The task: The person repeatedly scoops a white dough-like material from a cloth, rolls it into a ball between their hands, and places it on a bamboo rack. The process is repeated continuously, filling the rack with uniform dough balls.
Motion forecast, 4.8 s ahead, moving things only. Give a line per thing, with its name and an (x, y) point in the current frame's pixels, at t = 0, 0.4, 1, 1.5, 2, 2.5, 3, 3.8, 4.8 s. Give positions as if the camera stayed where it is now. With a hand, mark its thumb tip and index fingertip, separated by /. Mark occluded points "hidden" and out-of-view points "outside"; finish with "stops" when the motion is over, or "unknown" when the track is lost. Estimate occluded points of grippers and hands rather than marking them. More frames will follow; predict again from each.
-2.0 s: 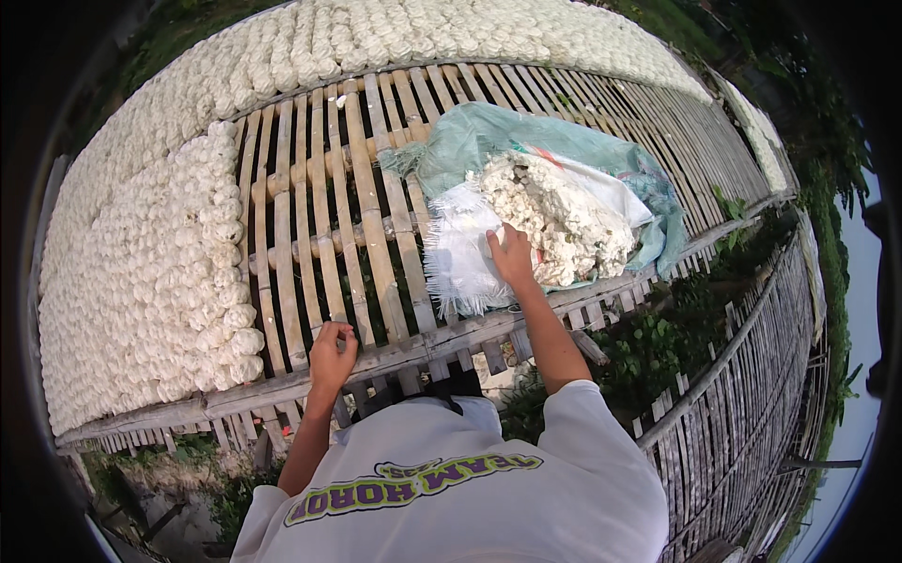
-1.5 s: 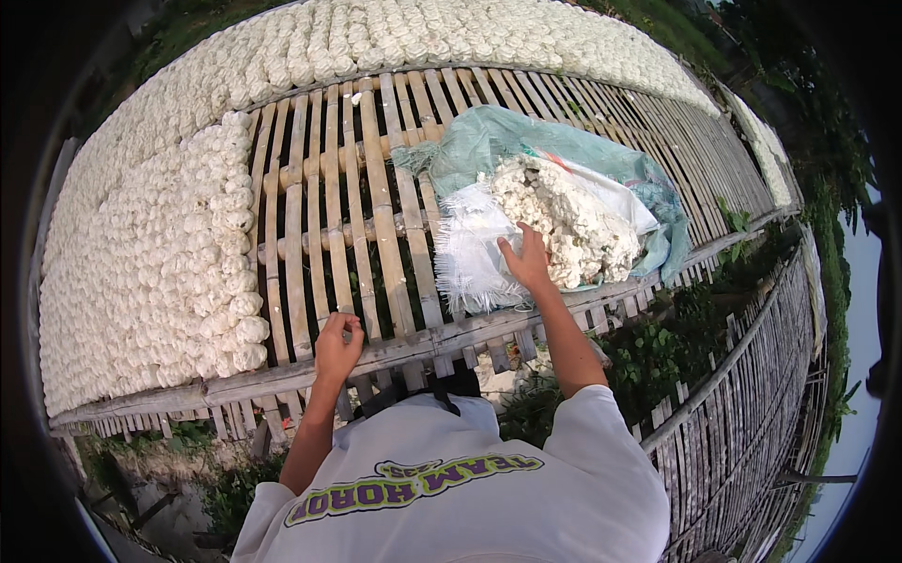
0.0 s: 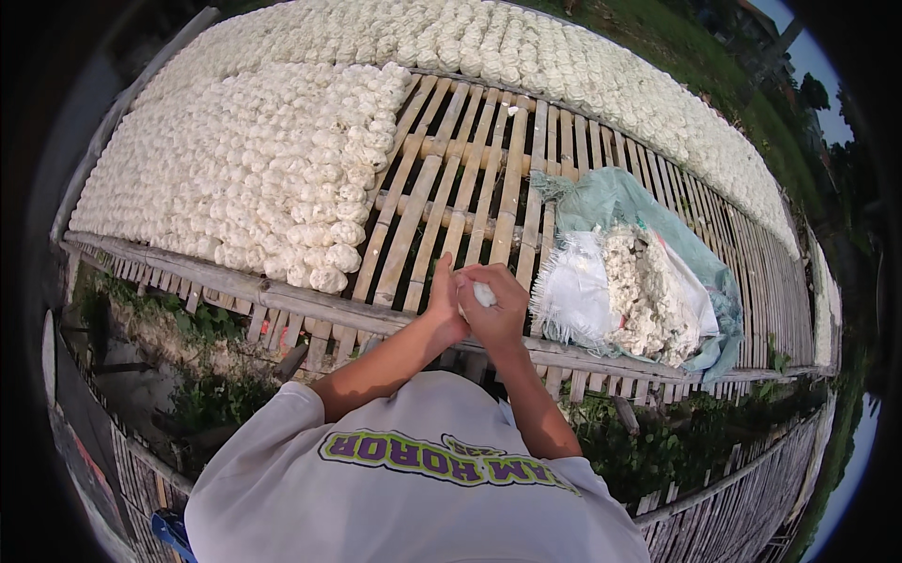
white dough ball: (483, 294) (474, 285) (446, 290) (458, 295) (458, 294) (446, 297) (448, 300) (455, 299) (442, 295)
left hand: (445, 249)/(495, 264) (441, 245)/(485, 259) (445, 239)/(489, 260) (430, 241)/(478, 258) (423, 243)/(471, 263) (427, 246)/(476, 261) (436, 246)/(479, 264) (432, 242)/(477, 258) (428, 249)/(472, 263)
right hand: (454, 285)/(465, 265) (446, 286)/(466, 259) (429, 290)/(451, 260) (424, 297)/(443, 268) (428, 292)/(445, 268) (421, 298)/(439, 266) (424, 311)/(440, 273) (432, 297)/(455, 266) (422, 299)/(444, 266)

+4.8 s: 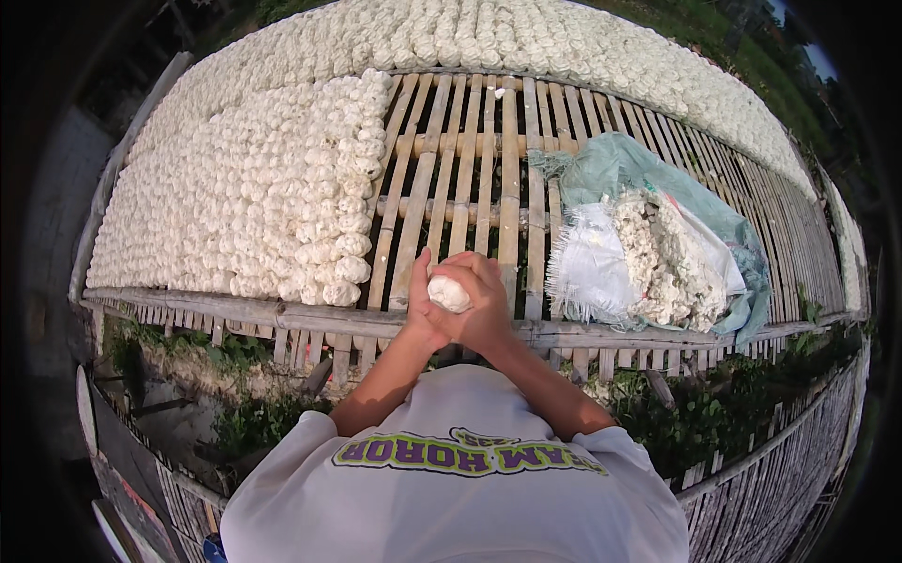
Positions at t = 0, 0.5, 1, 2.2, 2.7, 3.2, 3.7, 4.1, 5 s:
white dough ball: (448, 293) (459, 296) (463, 289) (453, 301) (421, 301) (379, 292) hidden hidden (366, 293)
left hand: (429, 249)/(476, 256) (435, 246)/(480, 255) (436, 253)/(476, 262) (456, 247)/(496, 258) (434, 282)/(443, 291) (381, 310)/(390, 286) (382, 307)/(384, 282) (397, 299)/(393, 266) (464, 323)/(460, 309)
right hand: (427, 300)/(442, 265) (439, 296)/(442, 281) (440, 298)/(445, 277) (435, 314)/(444, 277) (442, 328)/(448, 288) (494, 337)/(498, 328) (505, 328)/(508, 319) (666, 254)/(683, 242) (685, 238)/(701, 228)

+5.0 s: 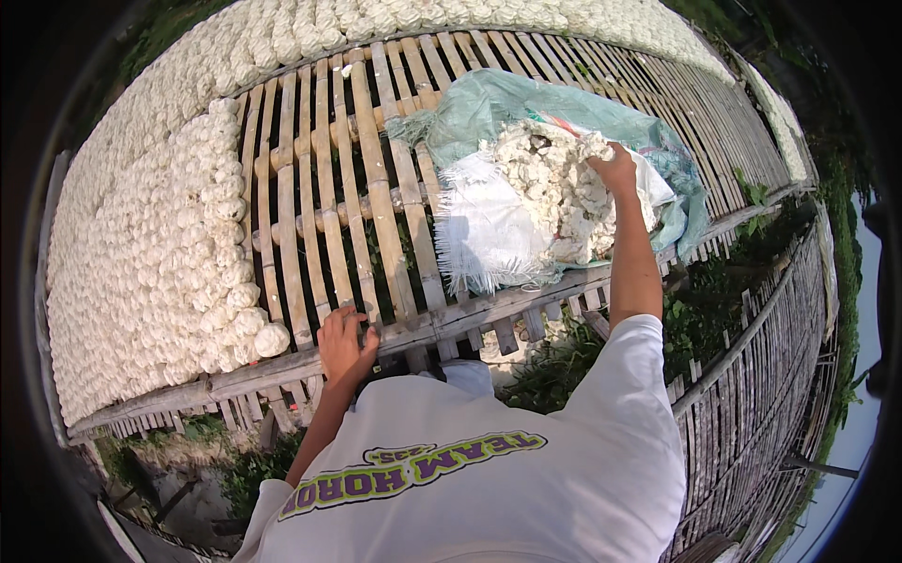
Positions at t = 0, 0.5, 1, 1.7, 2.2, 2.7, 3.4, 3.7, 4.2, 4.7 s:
white dough ball: (599, 149) (611, 167) (500, 219) (510, 232) (508, 223) (510, 223) (446, 259) (376, 283) (412, 268) (402, 279)
left hand: (371, 333)/(362, 320) (369, 332)/(362, 318) (369, 332)/(362, 321) (371, 332)/(364, 322) (372, 332)/(364, 321) (374, 332)/(366, 321) (380, 255)/(413, 240) (342, 259)/(388, 242) (391, 304)/(398, 252) (396, 322)/(410, 293)
right hand: (589, 160)/(606, 143) (603, 152)/(608, 145) (486, 228)/(501, 206) (522, 203)/(522, 191) (502, 219)/(514, 204) (498, 233)/(514, 212) (453, 259)/(468, 215) (360, 292)/(365, 253) (443, 227)/(414, 221) (439, 238)/(411, 236)

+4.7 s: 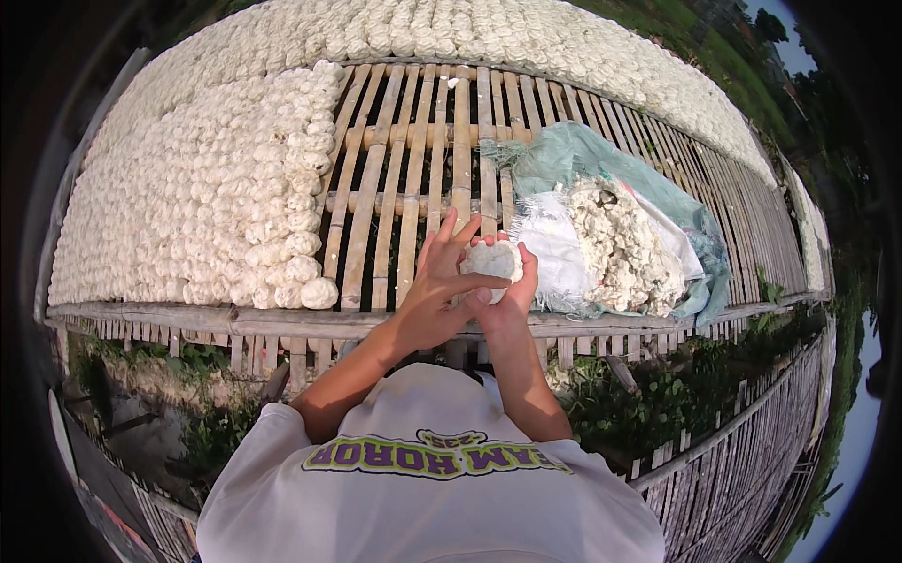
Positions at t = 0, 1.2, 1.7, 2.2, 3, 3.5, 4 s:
white dough ball: (492, 266) (426, 265) (422, 270) (433, 279) (407, 281) (411, 282) (409, 295)
left hand: (486, 296)/(500, 278) (401, 230)/(436, 236) (397, 228)/(450, 242) (394, 228)/(443, 228) (387, 236)/(431, 234) (389, 235)/(439, 240) (390, 239)/(444, 238)
right hand: (524, 245)/(502, 236) (419, 277)/(437, 240) (403, 276)/(416, 240) (411, 277)/(413, 256) (393, 275)/(399, 266) (395, 281)/(404, 260) (384, 291)/(399, 267)

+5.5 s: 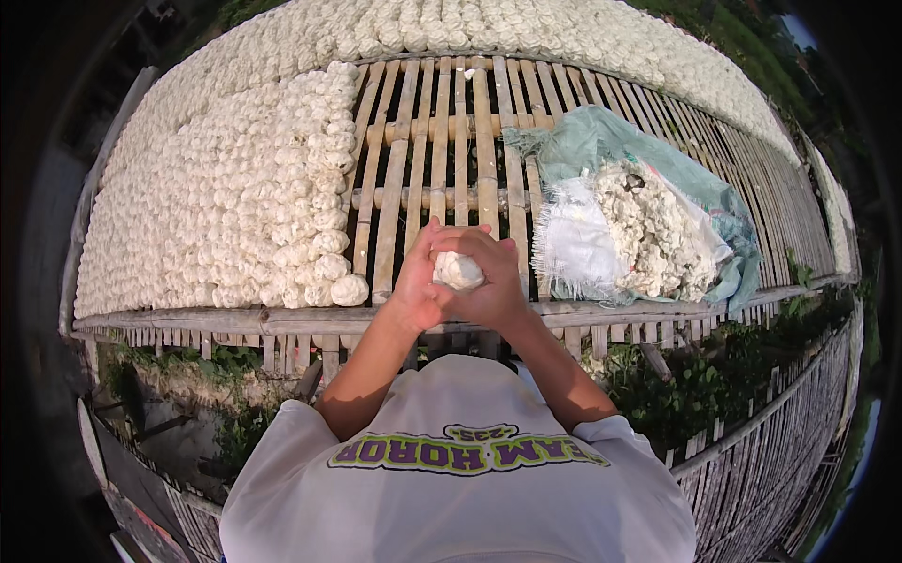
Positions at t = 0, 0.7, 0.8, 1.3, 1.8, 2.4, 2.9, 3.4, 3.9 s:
white dough ball: (458, 270) (452, 272) (453, 279) (451, 268) (438, 274) (450, 270) (435, 272) (418, 279) (367, 254)
left hand: (429, 225)/(484, 228) (428, 223)/(481, 230) (423, 224)/(479, 227) (394, 231)/(461, 217) (407, 231)/(458, 226) (409, 226)/(463, 224) (402, 227)/(456, 223) (410, 239)/(442, 262) (373, 267)/(374, 248)
right hand: (431, 277)/(440, 246) (427, 284)/(435, 251) (429, 288)/(433, 248) (412, 302)/(416, 264) (421, 271)/(433, 237) (426, 271)/(429, 240) (414, 292)/(416, 246) (410, 302)/(410, 244) (488, 302)/(495, 286)

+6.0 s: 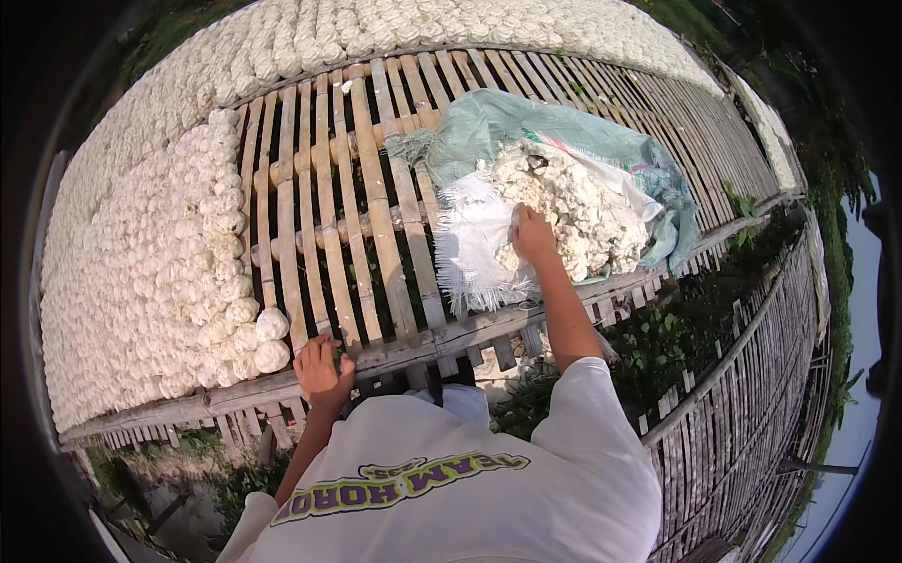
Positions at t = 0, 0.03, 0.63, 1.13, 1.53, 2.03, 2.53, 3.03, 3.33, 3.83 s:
white dough lump: (509, 258) (509, 258) (509, 258) (507, 244) (521, 243) (399, 310) (471, 260) (512, 231) (497, 244) (508, 239)
left hand: (344, 360)/(336, 347) (344, 360)/(336, 347) (344, 357)/(336, 347) (344, 357)/(338, 348) (344, 345)/(332, 331) (370, 275)/(415, 264) (375, 290)/(399, 292) (362, 305)/(387, 306) (392, 290)/(413, 286) (378, 305)/(395, 303)
right hand: (519, 224)/(523, 211) (518, 225)/(521, 212) (525, 233)/(530, 227) (498, 246)/(510, 231) (514, 233)/(518, 230) (392, 306)/(402, 270) (460, 243)/(459, 239) (499, 226)/(512, 215) (495, 237)/(493, 225) (502, 230)/(505, 225)

